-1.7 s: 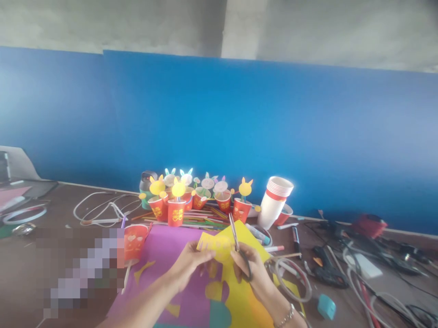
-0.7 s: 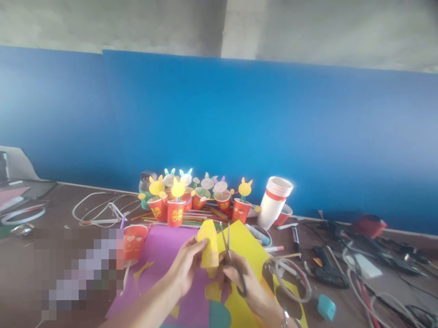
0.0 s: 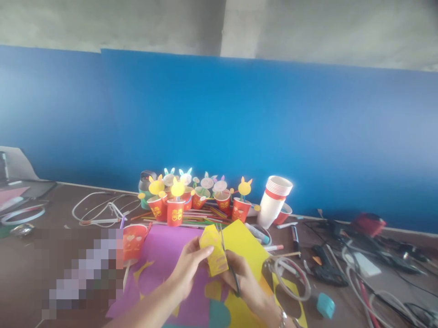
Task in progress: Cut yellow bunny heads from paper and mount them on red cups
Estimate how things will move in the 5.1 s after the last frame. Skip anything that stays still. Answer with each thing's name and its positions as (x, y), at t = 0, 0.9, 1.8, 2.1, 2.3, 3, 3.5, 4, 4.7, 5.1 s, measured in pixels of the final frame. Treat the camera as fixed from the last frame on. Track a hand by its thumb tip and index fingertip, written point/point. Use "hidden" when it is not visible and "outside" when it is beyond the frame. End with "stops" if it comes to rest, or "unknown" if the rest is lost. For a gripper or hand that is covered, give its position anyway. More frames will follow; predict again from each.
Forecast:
left hand: (216, 247)/(214, 246) (216, 248)/(214, 247) (216, 247)/(214, 247) (216, 247)/(215, 246) (215, 247)/(214, 246) (214, 247)/(213, 244) (214, 247)/(215, 242) (213, 246)/(213, 242) (211, 245)/(211, 241) (208, 242)/(209, 240)
right hand: (215, 273)/(216, 268) (216, 271)/(216, 269) (217, 271)/(216, 270) (219, 271)/(219, 271) (218, 271)/(221, 272) (221, 267)/(224, 272) stops

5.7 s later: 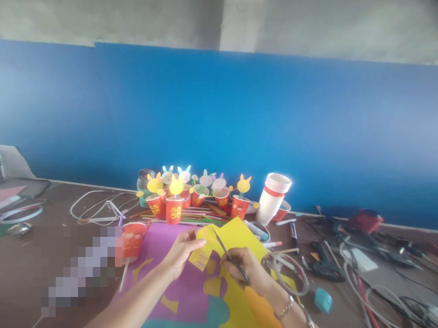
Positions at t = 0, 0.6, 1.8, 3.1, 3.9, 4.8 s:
small yellow paper cutout: (205, 246) (205, 246) (203, 245) (204, 239) stops
left hand: (208, 241)/(208, 240) (206, 239)/(207, 238) (206, 234)/(202, 241) (212, 241)/(214, 256) (213, 243)/(219, 250) (211, 242)/(216, 251)
right hand: (220, 264)/(222, 268) (221, 263)/(223, 269) (222, 264)/(222, 270) (213, 259)/(214, 264) (216, 255)/(217, 268) (217, 259)/(220, 268)

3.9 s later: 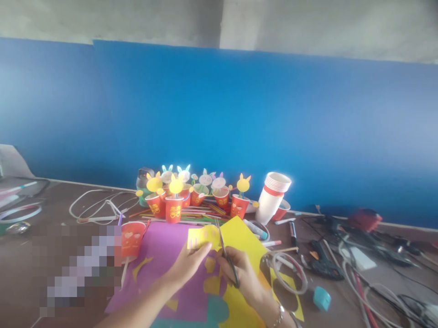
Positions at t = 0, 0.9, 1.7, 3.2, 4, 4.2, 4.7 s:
left hand: (212, 242)/(218, 249) (210, 241)/(216, 250) (208, 240)/(212, 241) (210, 239)/(213, 238) (210, 238)/(213, 244) stops

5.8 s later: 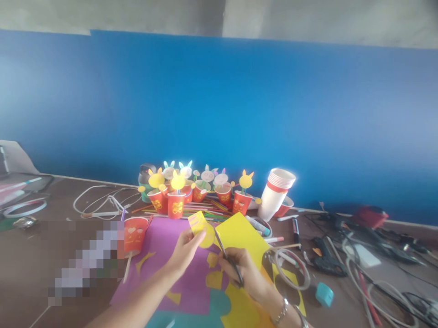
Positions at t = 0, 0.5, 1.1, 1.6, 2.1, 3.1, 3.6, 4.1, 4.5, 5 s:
left hand: (206, 230)/(208, 241) (211, 234)/(213, 243) (210, 234)/(212, 243) (211, 233)/(213, 244) (210, 232)/(212, 239) (213, 236)/(216, 241) (212, 235)/(215, 243) (214, 236)/(217, 241) (215, 238)/(218, 241) (215, 240)/(218, 244)

